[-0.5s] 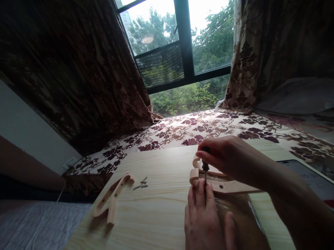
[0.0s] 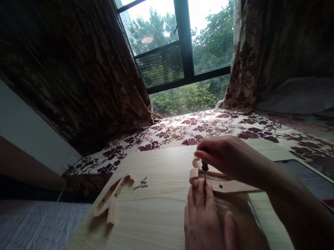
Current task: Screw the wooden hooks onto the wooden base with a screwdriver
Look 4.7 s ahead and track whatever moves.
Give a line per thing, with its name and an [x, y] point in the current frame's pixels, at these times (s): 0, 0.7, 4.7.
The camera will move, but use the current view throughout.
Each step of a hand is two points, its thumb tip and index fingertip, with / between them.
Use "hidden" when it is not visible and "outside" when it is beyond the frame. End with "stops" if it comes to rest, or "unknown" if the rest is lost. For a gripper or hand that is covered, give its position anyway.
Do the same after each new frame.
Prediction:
glossy brown wooden base: [237, 219] [237, 218] [234, 210]

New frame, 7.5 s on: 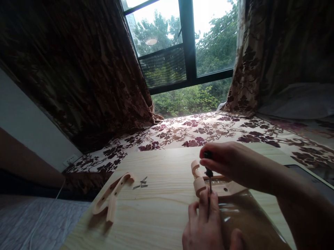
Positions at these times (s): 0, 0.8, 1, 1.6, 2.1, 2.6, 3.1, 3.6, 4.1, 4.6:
black-handled screwdriver: [209, 172] [208, 167] [208, 164] [209, 163] [208, 163] [206, 173] [208, 173] [209, 174] [208, 176] [209, 178]
glossy brown wooden base: hidden [244, 214] [245, 215] [246, 215] [247, 217] [241, 226] [241, 227] [243, 228] stops
curved light wooden hook: hidden [216, 180] [216, 180] [217, 180] [217, 180] [219, 196] stops
right hand: [202, 162]/[206, 166] [203, 156]/[205, 163] [202, 149]/[207, 157] [204, 154]/[213, 158] [204, 155]/[211, 157] [199, 162]/[210, 167] [202, 163]/[208, 166] [204, 163]/[208, 168] [204, 167]/[207, 170] [206, 169]/[207, 174]

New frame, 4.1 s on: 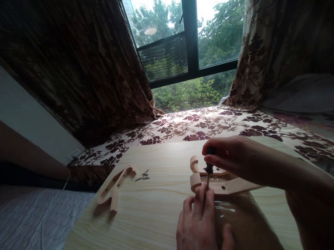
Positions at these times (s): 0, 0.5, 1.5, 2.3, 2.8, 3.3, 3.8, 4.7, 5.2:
glossy brown wooden base: [242, 219] [242, 219] [242, 218] [240, 216] [240, 216] [240, 216] [248, 213] [238, 207] [238, 210]
left hand: [214, 226]/[210, 189] [213, 225]/[209, 189] [214, 226]/[210, 189] [214, 225]/[210, 189] [214, 224]/[209, 190] [214, 224]/[210, 190] [221, 217]/[212, 184] [214, 187]/[207, 172] [213, 187]/[206, 175]
right hand: [205, 159]/[208, 163] [207, 161]/[208, 166] [204, 161]/[204, 161] [205, 158]/[206, 163] [203, 157]/[204, 161] [205, 152]/[207, 159] [205, 151]/[203, 155] [204, 154]/[207, 156] [205, 157]/[209, 160]

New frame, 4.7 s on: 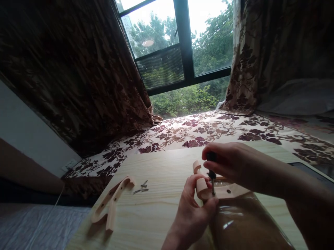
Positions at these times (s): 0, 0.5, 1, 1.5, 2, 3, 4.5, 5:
black-handled screwdriver: [212, 174] [213, 177] [202, 174] [203, 172] [201, 175] [202, 173] [203, 172] [204, 171]
glossy brown wooden base: [245, 222] [245, 225] [229, 206] [225, 201] [225, 201] [225, 202] hidden hidden
curved light wooden hook: [223, 192] [223, 193] [213, 188] [212, 188] [212, 188] [212, 189] hidden hidden
left hand: [217, 199]/[209, 183] [216, 199]/[209, 186] [205, 194]/[197, 181] stops
right hand: [205, 164]/[208, 165] [206, 167]/[210, 170] [198, 165]/[202, 172] [198, 160]/[206, 168] [196, 165]/[203, 174] [196, 161]/[203, 169] [198, 161]/[203, 166] [200, 160]/[206, 166]

